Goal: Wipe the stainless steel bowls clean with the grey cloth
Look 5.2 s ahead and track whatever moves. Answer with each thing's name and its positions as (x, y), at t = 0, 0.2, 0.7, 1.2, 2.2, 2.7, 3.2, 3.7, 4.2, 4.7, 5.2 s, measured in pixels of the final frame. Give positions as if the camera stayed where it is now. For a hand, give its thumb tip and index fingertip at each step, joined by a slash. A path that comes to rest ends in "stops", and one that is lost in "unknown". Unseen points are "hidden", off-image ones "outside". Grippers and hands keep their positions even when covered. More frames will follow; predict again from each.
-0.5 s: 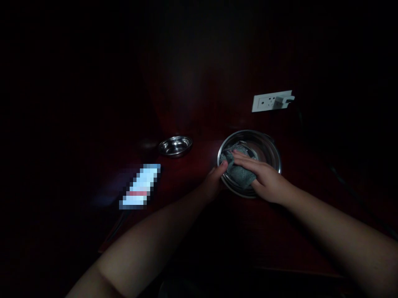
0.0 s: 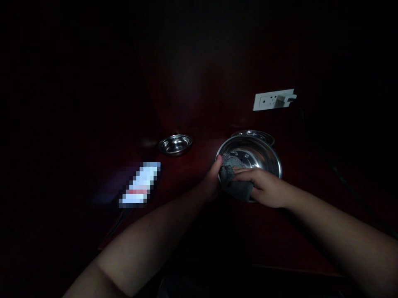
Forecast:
grey cloth: (236, 179) (237, 182) (239, 184) (240, 185) (240, 186) (243, 182) (240, 174) (235, 179) (240, 174) (237, 175) (237, 176)
left hand: (221, 153)/(248, 163) (220, 153)/(247, 161) (222, 155)/(246, 161) (223, 156)/(242, 161) (223, 158)/(241, 164) (225, 159)/(237, 159) (230, 162)/(235, 157) (227, 160)/(233, 160) (232, 164)/(234, 159) (231, 162)/(239, 162) (231, 161)/(236, 161)
right hand: (242, 188)/(225, 190) (243, 190)/(232, 195) (245, 190)/(246, 201) (243, 189)/(245, 197) (246, 188)/(246, 198) (248, 183)/(241, 190) (248, 181)/(231, 178) (243, 183)/(237, 186) (245, 173)/(237, 175) (247, 184)/(228, 182) (242, 187)/(232, 188)

